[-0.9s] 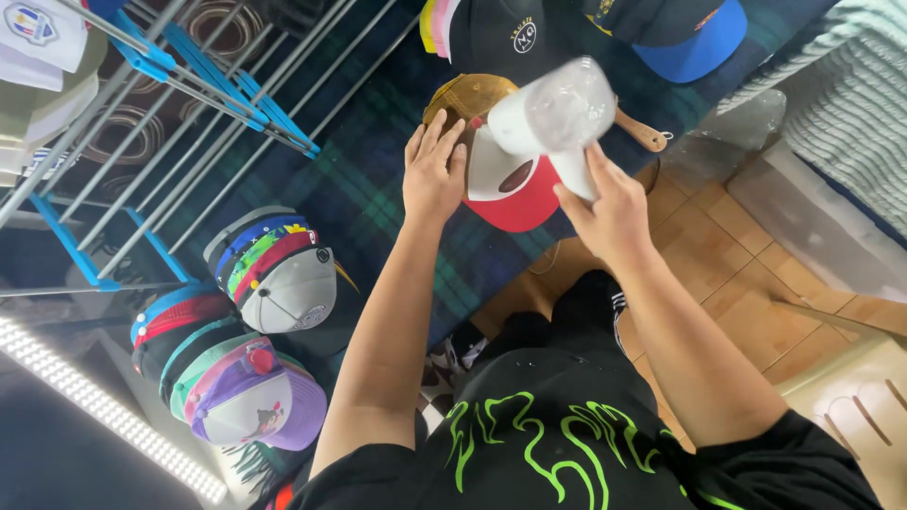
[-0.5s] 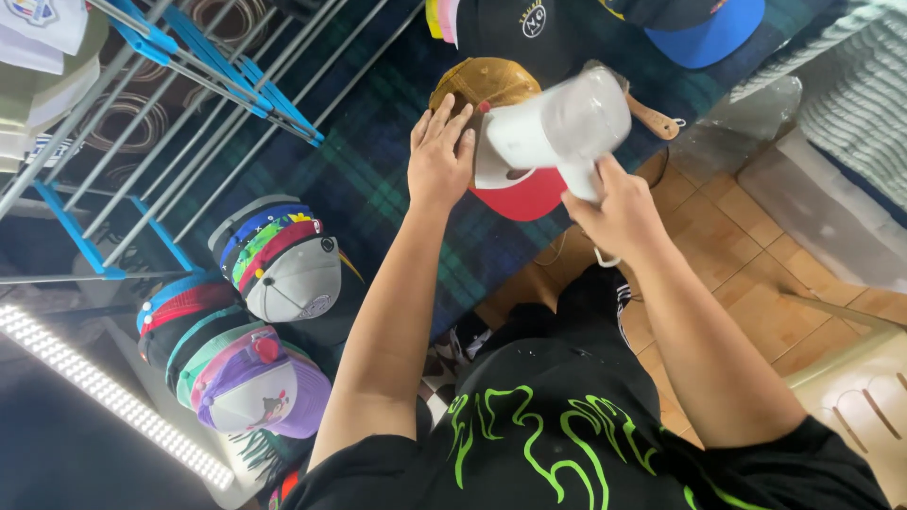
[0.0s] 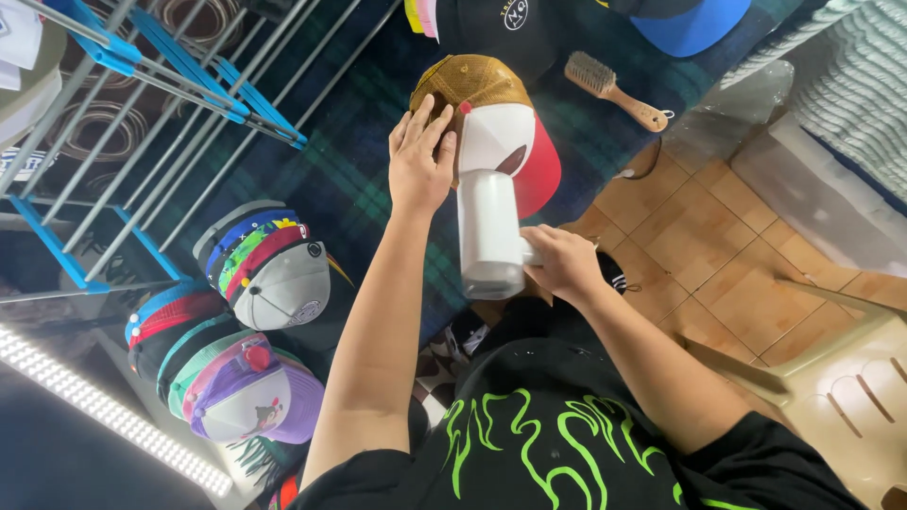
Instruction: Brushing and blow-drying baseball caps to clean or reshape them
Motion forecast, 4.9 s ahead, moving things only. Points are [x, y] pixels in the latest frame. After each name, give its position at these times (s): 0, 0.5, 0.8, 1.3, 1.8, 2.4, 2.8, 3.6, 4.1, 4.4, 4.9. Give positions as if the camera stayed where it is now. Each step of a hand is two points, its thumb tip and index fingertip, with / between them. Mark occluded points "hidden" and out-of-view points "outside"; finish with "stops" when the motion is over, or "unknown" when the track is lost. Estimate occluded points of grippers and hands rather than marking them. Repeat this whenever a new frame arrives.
white hair dryer: [490, 234] [487, 241] [546, 214] [582, 145] [554, 126] [588, 46] [595, 147] [579, 198] [515, 239] [466, 250] [502, 250]
left hand: [452, 132]/[449, 109] [446, 132]/[446, 108] [444, 128]/[446, 107] [445, 120]/[447, 105] [444, 122]/[447, 108] [441, 127]/[443, 110] [445, 125]/[447, 108] [456, 135]/[448, 108] [548, 261]/[518, 233] [497, 253]/[476, 250] [533, 245]/[542, 243]
right hand: [527, 268]/[521, 236] [524, 270]/[517, 239] [549, 234]/[553, 227] [572, 200]/[569, 198] [552, 161]/[589, 191] [583, 128]/[591, 111] [570, 193]/[582, 193] [560, 245]/[569, 246] [514, 292]/[530, 277] [510, 218]/[499, 216] [450, 154]/[415, 145]

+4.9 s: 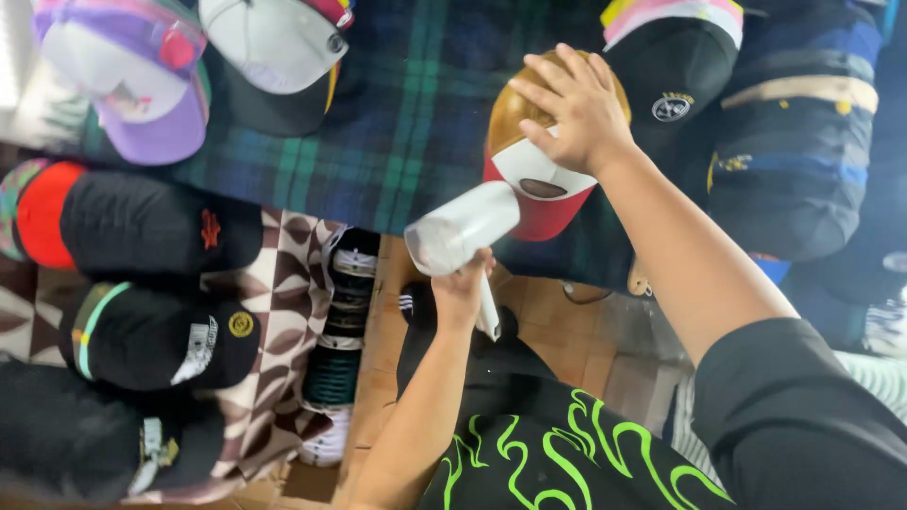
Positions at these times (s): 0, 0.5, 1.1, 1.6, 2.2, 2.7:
white hair dryer: [462, 229] [448, 192] [446, 194] [479, 236] [559, 266] [454, 203]
left hand: [485, 254]/[490, 260] [467, 208]/[456, 202] [459, 211]/[452, 211] [513, 245]/[505, 245] [600, 281]/[531, 271] [471, 219]/[459, 215]

